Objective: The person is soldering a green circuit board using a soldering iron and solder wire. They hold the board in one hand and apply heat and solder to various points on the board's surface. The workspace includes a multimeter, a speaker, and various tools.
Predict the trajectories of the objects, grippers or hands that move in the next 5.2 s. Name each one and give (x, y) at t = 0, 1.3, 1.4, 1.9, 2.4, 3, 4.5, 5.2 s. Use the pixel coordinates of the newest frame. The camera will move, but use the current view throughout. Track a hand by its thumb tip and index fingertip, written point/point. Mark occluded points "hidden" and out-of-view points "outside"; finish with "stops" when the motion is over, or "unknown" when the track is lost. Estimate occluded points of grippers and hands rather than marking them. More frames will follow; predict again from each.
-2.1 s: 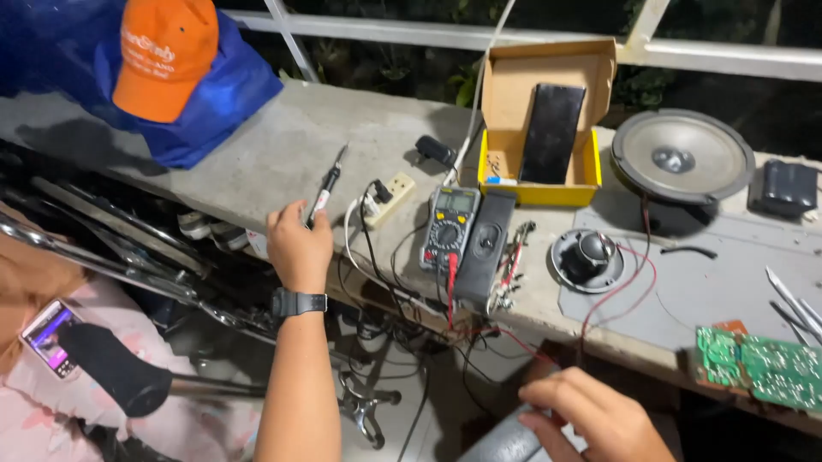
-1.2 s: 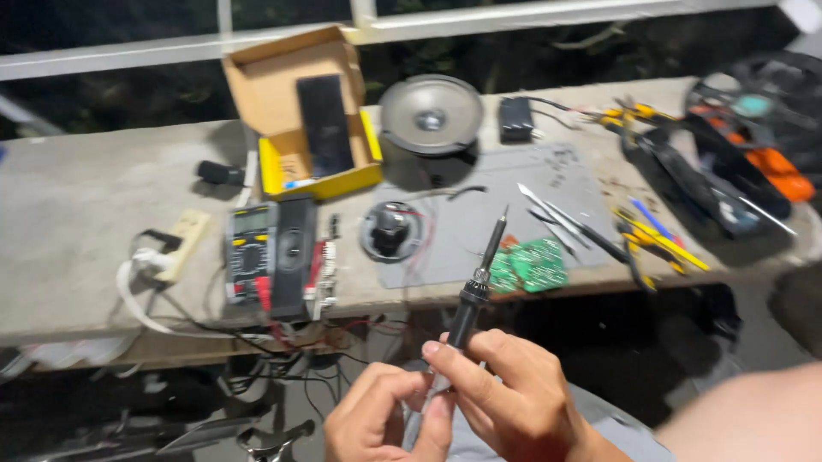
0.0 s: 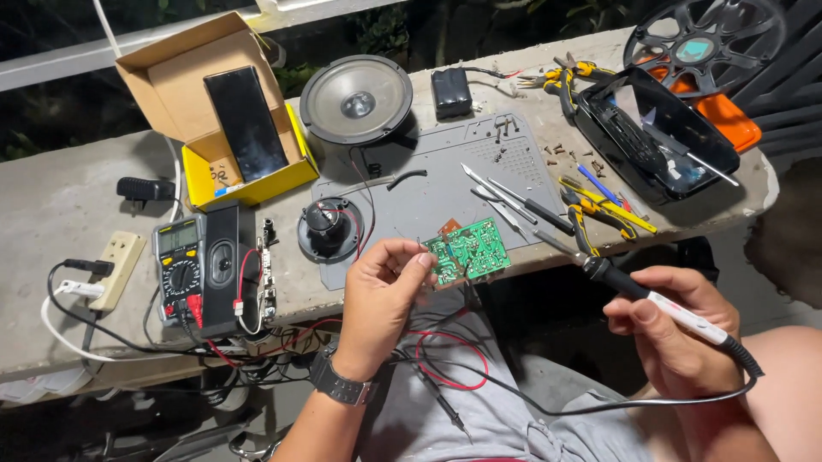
soldering iron with black and white handle: (629, 287) (611, 301) (594, 311) (584, 316) (612, 319) (621, 321) (645, 303) (598, 304)
left hand: (429, 257)/(426, 256) (426, 257)/(422, 255) (429, 258)/(423, 256) (427, 258)/(421, 255) (425, 257)/(420, 255) (427, 257)/(422, 255) (435, 254)/(432, 253) (446, 259)/(441, 255)
right hand: (639, 305)/(639, 275) (604, 321)/(608, 295) (598, 335)/(589, 315) (616, 350)/(568, 321) (608, 339)/(615, 316) (627, 332)/(630, 314) (670, 318)/(657, 295) (612, 321)/(604, 298)

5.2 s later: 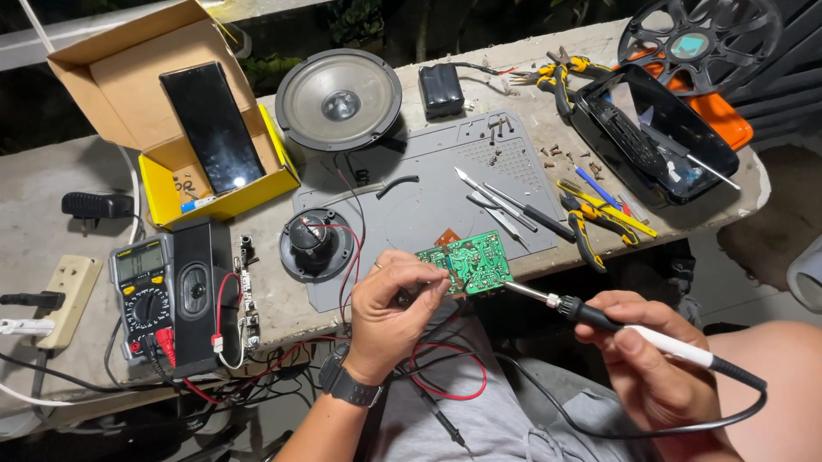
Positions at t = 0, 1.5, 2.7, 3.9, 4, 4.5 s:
soldering iron with black and white handle: (606, 322) (480, 273) (471, 271) (468, 269) (468, 268) (472, 253)
green circuit board: (465, 266) (454, 265) (449, 256) stops
left hand: (447, 281)/(442, 278) (461, 300)/(443, 270) (446, 283)/(437, 278) stops
right hand: (622, 339)/(613, 316) (478, 294)/(467, 296) (474, 296)/(459, 298) (471, 301)/(459, 298) (471, 297)/(457, 292) (463, 273)/(456, 275)

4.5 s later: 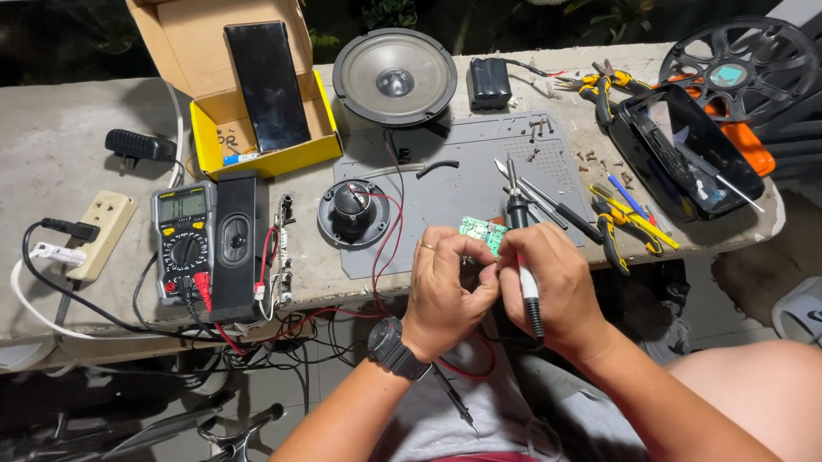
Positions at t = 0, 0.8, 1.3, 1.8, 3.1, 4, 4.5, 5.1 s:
soldering iron with black and white handle: (521, 237) (518, 240) (610, 248) (640, 303) (605, 312) (597, 316) stops
green circuit board: (492, 237) (489, 239) (500, 252) (501, 256) stops
left hand: (488, 265)/(482, 260) (486, 263)/(481, 254) (481, 266)/(474, 248) (455, 245)/(468, 222) (469, 256)/(469, 255) stops
right hand: (508, 256)/(504, 256) (515, 257)/(504, 264) (594, 273)/(600, 247) (663, 319)/(648, 290) (611, 326)/(611, 305) (602, 332)/(604, 311) stops

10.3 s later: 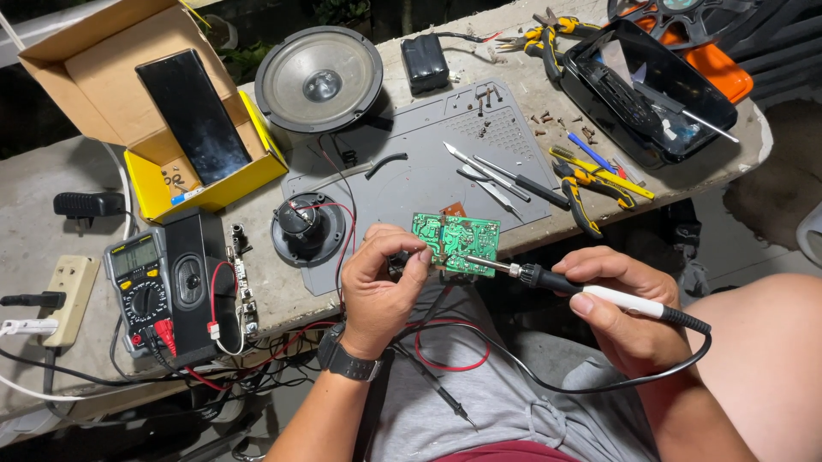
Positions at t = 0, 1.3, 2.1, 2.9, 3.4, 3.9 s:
right hand: (577, 303)/(574, 278) (578, 303)/(575, 278) (583, 301)/(578, 276) (595, 302)/(587, 270) stops

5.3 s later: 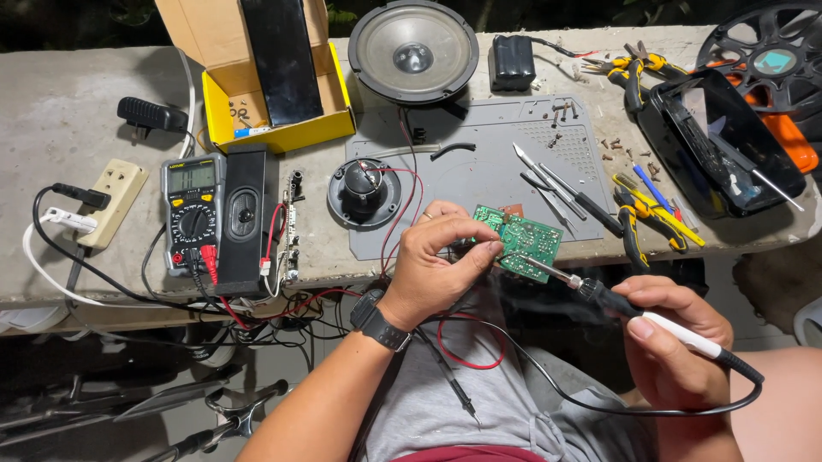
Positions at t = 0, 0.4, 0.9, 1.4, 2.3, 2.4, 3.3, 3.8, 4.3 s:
soldering iron with black and white handle: (620, 304) (620, 304) (620, 304) (623, 304) (619, 303) (619, 303) (625, 302) (666, 290) (614, 299)
left hand: (497, 243)/(495, 241) (498, 244)/(496, 242) (501, 245)/(497, 242) (501, 243)/(499, 241) (502, 244)/(499, 242) (502, 244)/(499, 243) (500, 242)/(498, 237) (495, 236)/(491, 234) (483, 233)/(481, 228)
right hand: (638, 330)/(638, 298) (638, 331)/(637, 299) (637, 330)/(635, 299) (641, 329)/(640, 299) (637, 328)/(634, 298) (637, 328)/(634, 298) (640, 326)/(640, 296) (690, 320)/(665, 271) (621, 320)/(635, 273)

